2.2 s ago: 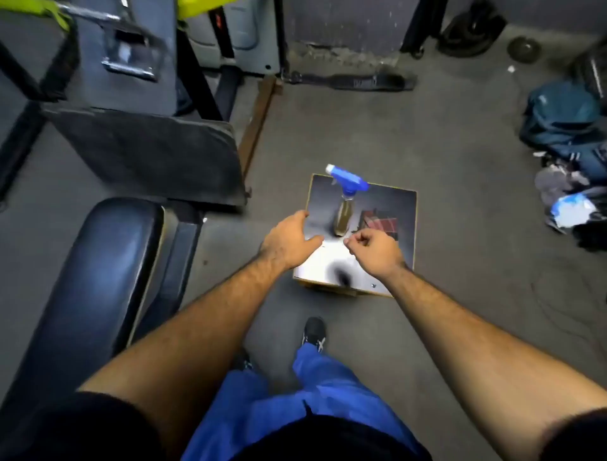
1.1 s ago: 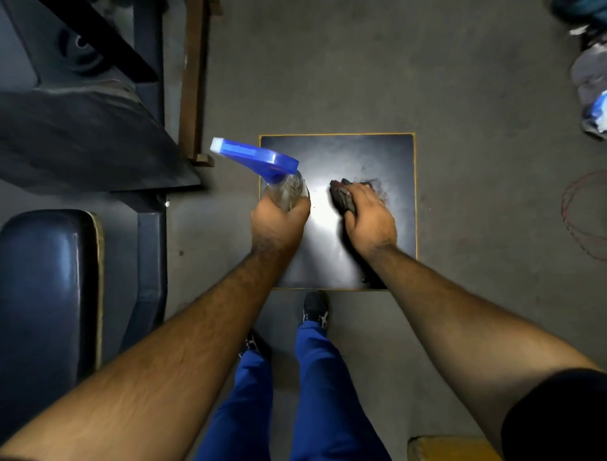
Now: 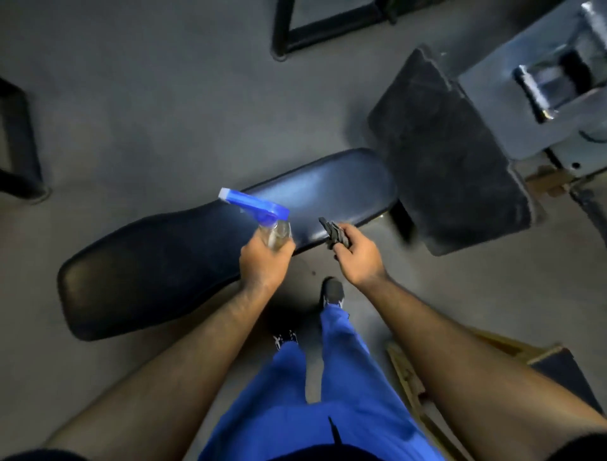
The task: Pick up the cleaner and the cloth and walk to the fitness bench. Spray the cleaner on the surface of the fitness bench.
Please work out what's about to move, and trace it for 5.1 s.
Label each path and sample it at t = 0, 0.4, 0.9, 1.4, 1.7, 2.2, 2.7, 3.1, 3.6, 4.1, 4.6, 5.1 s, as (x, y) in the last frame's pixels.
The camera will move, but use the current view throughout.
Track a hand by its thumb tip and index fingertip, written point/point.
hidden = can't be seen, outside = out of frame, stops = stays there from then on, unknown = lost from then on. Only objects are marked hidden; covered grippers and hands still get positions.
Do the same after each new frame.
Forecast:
clear spray bottle with blue trigger head: (273, 227) (217, 209) (216, 216) (209, 212) (190, 213) (128, 241) (97, 274) (106, 274) (113, 276) (163, 260) (204, 263) (245, 269)
folded plaid cloth: (335, 234) (268, 198) (259, 210) (264, 215) stops
left hand: (291, 239)/(283, 238) (231, 212)/(227, 216) (228, 216)/(222, 218) (217, 236)/(199, 228) (181, 244)/(164, 243) (113, 278)/(94, 279) (107, 286)/(86, 293) (107, 286)/(82, 294) (113, 282)/(90, 288) (161, 266)/(136, 266) (186, 262)/(168, 252) (200, 257)/(179, 249)
right hand: (336, 246)/(329, 230) (273, 206)/(266, 198) (251, 228)/(252, 204) (205, 224)/(198, 193) (174, 221)/(166, 206) (96, 244)/(104, 235) (60, 277)/(70, 270) (67, 280)/(78, 273) (74, 273)/(86, 269) (135, 246)/(142, 244) (175, 241)/(183, 238) (217, 238)/(227, 238)

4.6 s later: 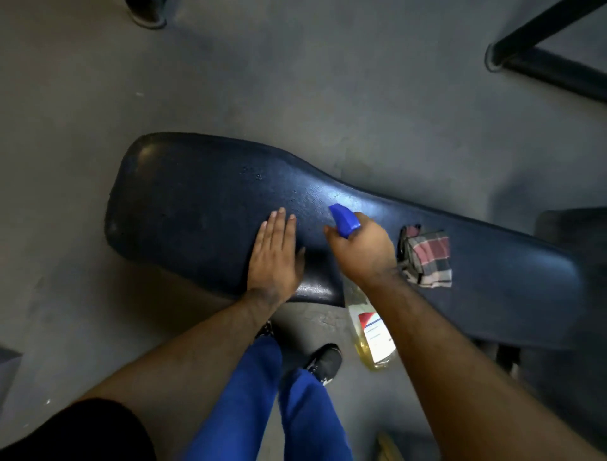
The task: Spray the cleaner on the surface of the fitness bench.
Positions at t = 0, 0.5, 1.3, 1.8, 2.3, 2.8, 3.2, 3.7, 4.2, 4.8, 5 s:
clear spray bottle with blue trigger head: (361, 299) (394, 339) (364, 391) (307, 377) (265, 342) (232, 346) (190, 284) (199, 317) (199, 334) (297, 397) (384, 450)
left hand: (300, 247)/(287, 217) (319, 252)/(300, 222) (319, 256)/(302, 222) (257, 254)/(243, 223) (196, 231)/(176, 205) (152, 224)/(131, 200) (135, 225)/(116, 203) (133, 239)/(118, 219) (148, 259)/(126, 229) (251, 345)/(242, 287) (327, 413)/(322, 338)
right hand: (327, 225)/(342, 231) (379, 261)/(388, 269) (351, 315)/(360, 328) (285, 308)/(296, 316) (232, 272)/(247, 284) (190, 279)/(205, 291) (124, 214)/(140, 223) (139, 247)/(154, 254) (153, 266)/(162, 279) (277, 388)/(267, 384) (381, 459)/outside

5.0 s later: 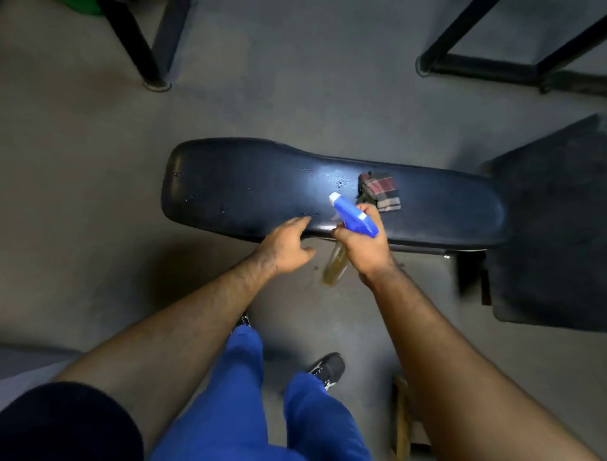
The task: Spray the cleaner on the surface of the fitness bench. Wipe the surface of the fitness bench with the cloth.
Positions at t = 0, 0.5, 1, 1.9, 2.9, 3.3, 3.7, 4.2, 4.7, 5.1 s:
clear spray bottle with blue trigger head: (342, 247) (419, 213) (442, 181) (444, 189) stops
folded plaid cloth: (380, 191) (380, 191) (380, 191) (379, 190) (360, 177) (340, 181) (336, 199) (361, 204) (314, 222) (320, 207)
left hand: (313, 248)/(305, 214) (421, 239)/(418, 217) (463, 188)/(456, 167) (395, 203)/(389, 197) (305, 187)/(299, 172) (302, 194)/(295, 179) (303, 194)/(295, 179) (302, 194)/(295, 179) (288, 190)/(287, 174) (272, 191)/(267, 176)
right hand: (335, 234)/(347, 219) (438, 195)/(450, 181) (464, 156)/(468, 157) (409, 199)/(409, 198) (346, 170)/(352, 157) (326, 178)/(329, 164) (330, 202)/(326, 185) (345, 201)/(355, 186) (306, 230)/(303, 210) (308, 209)/(309, 191)

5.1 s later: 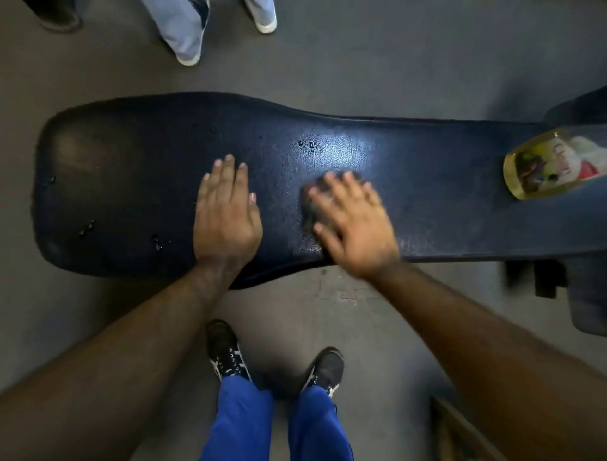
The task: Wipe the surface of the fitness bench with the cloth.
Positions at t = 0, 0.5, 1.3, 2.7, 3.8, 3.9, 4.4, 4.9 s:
folded plaid cloth: (334, 205) (289, 152) (334, 180) (209, 150) (287, 147) (237, 158) (246, 159) (159, 249)
left hand: (248, 195)/(236, 165) (248, 193)/(235, 164) (242, 195)/(238, 166) (160, 198)/(132, 163) (154, 196)/(136, 166) (156, 197)/(135, 165) (140, 198)/(137, 166) (93, 209)/(93, 175)
right hand: (320, 222)/(317, 187) (275, 166)/(276, 135) (316, 196)/(330, 164) (191, 170)/(200, 134) (265, 154)/(291, 129) (217, 173)/(229, 139) (216, 170)/(244, 141) (150, 277)/(148, 238)

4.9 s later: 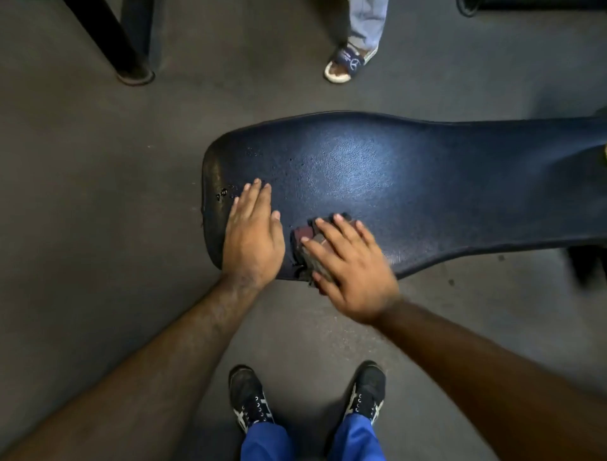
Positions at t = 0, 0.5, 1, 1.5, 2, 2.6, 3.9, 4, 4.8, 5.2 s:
folded plaid cloth: (322, 247) (333, 168) (275, 130) (277, 187) (320, 210) (261, 161) (234, 197) (224, 234) (310, 192) (308, 176)
left hand: (271, 213)/(261, 185) (247, 207)/(226, 180) (244, 205)/(227, 180) (241, 206)/(226, 181) (236, 210)/(226, 183) (235, 212)/(228, 189) (180, 275)/(169, 247) (180, 274)/(168, 245) (230, 230)/(216, 204) (240, 191)/(230, 170)
right hand: (318, 273)/(309, 239) (312, 181)/(320, 151) (264, 138)/(261, 117) (278, 206)/(264, 182) (299, 227)/(314, 196) (247, 181)/(249, 151) (228, 223)/(219, 196) (220, 259)/(208, 230) (297, 209)/(310, 178) (293, 200)/(300, 165)

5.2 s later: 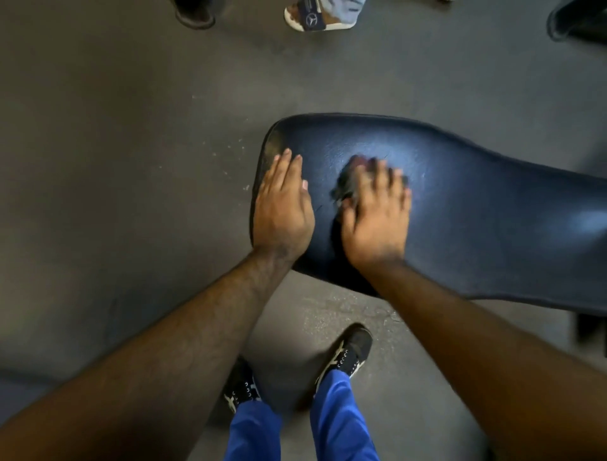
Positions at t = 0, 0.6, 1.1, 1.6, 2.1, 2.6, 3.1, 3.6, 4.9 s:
folded plaid cloth: (368, 183) (356, 133) (419, 140) (393, 243) (452, 222) (467, 171) (470, 176) (514, 231) (565, 181)
left hand: (300, 183)/(293, 157) (327, 193)/(304, 160) (330, 192)/(307, 160) (354, 218)/(347, 188) (398, 199)/(392, 172) (408, 204)/(390, 170) (409, 204)/(391, 171) (440, 237)/(430, 207) (503, 214)/(484, 184)
right hand: (347, 204)/(362, 169) (344, 150)/(347, 121) (404, 158)/(424, 132) (386, 270)/(385, 232) (435, 240)/(448, 209) (458, 187)/(461, 156) (461, 193)/(459, 161) (498, 248)/(513, 220) (550, 193)/(556, 170)

